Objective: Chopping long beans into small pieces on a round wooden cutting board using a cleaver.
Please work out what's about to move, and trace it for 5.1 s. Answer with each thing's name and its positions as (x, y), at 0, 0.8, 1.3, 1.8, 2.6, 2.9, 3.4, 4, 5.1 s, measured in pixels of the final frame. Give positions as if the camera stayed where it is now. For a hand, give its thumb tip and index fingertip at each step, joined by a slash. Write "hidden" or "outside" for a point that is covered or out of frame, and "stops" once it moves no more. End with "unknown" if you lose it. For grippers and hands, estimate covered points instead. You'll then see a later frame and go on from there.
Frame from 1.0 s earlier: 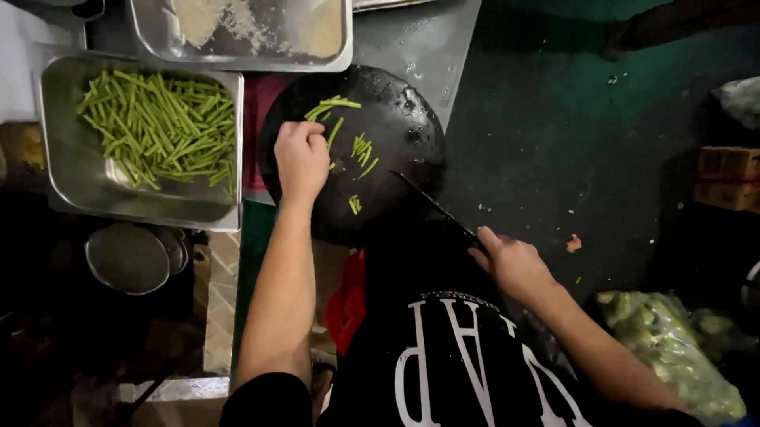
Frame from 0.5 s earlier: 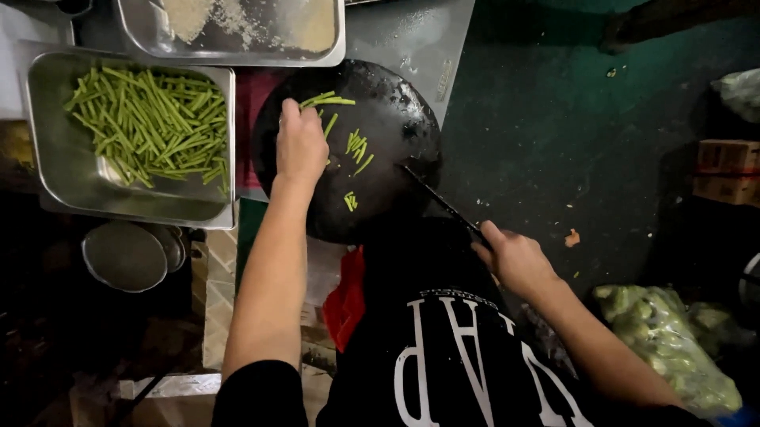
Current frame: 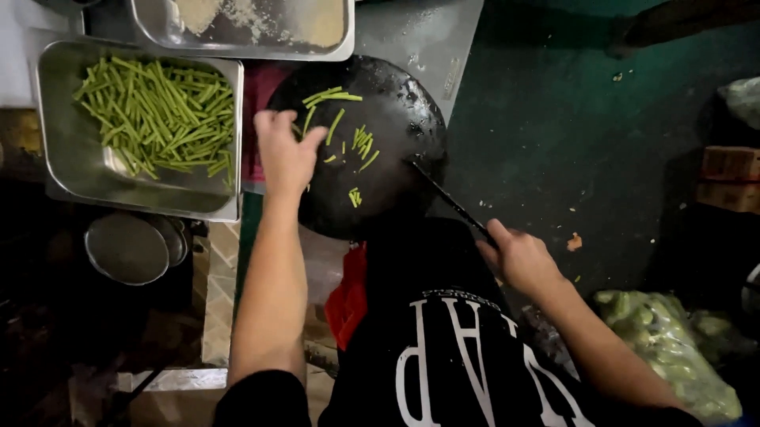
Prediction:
dark cleaver: (455, 204) (439, 152) (385, 129) (336, 137) (440, 171) (418, 195) (409, 195) (447, 185) (441, 179)
bunch of cut long beans: (329, 100) (311, 91) (314, 89) (264, 107) hidden hidden hidden hidden hidden
left hand: (323, 134)/(299, 121) (326, 100)/(287, 86) (333, 103)/(299, 83) (295, 117)/(253, 102) (366, 171)/(357, 164) (362, 173)/(356, 179) (354, 168)/(351, 171) (328, 147)/(328, 141) (381, 165)/(384, 169)
right hand: (480, 248)/(494, 239) (453, 203)/(472, 200) (398, 154)/(402, 138) (366, 166)/(383, 160) (462, 226)/(481, 221) (449, 244)/(461, 233) (439, 236)/(447, 225) (465, 239)/(477, 228) (463, 232)/(481, 225)

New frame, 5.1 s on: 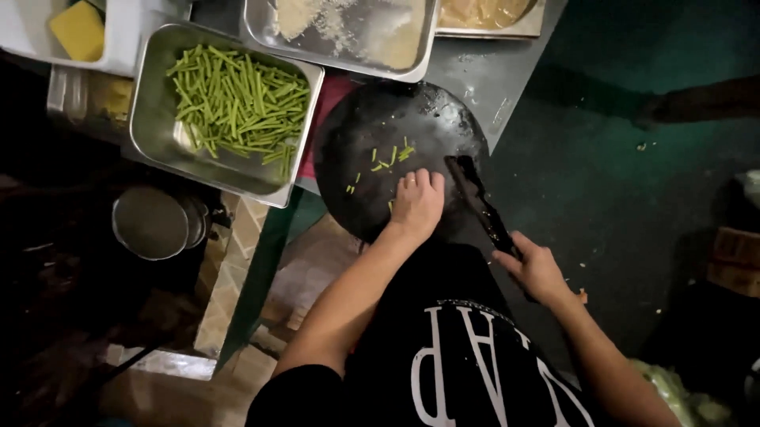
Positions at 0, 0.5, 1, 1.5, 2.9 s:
dark cleaver: (479, 204) (459, 164) (433, 179) (425, 193) (335, 259)
small pile of bean trimmings: (401, 154) (401, 154) (401, 154) (395, 179) hidden
left hand: (430, 180)/(431, 184) (287, 125)/(259, 113) (388, 195)/(342, 159) (402, 192)/(380, 167) (335, 214)/(335, 208)
right hand: (492, 256)/(510, 253) (482, 216)/(494, 209) (462, 225)/(466, 202) (442, 242)/(446, 207) (380, 291)/(353, 259)

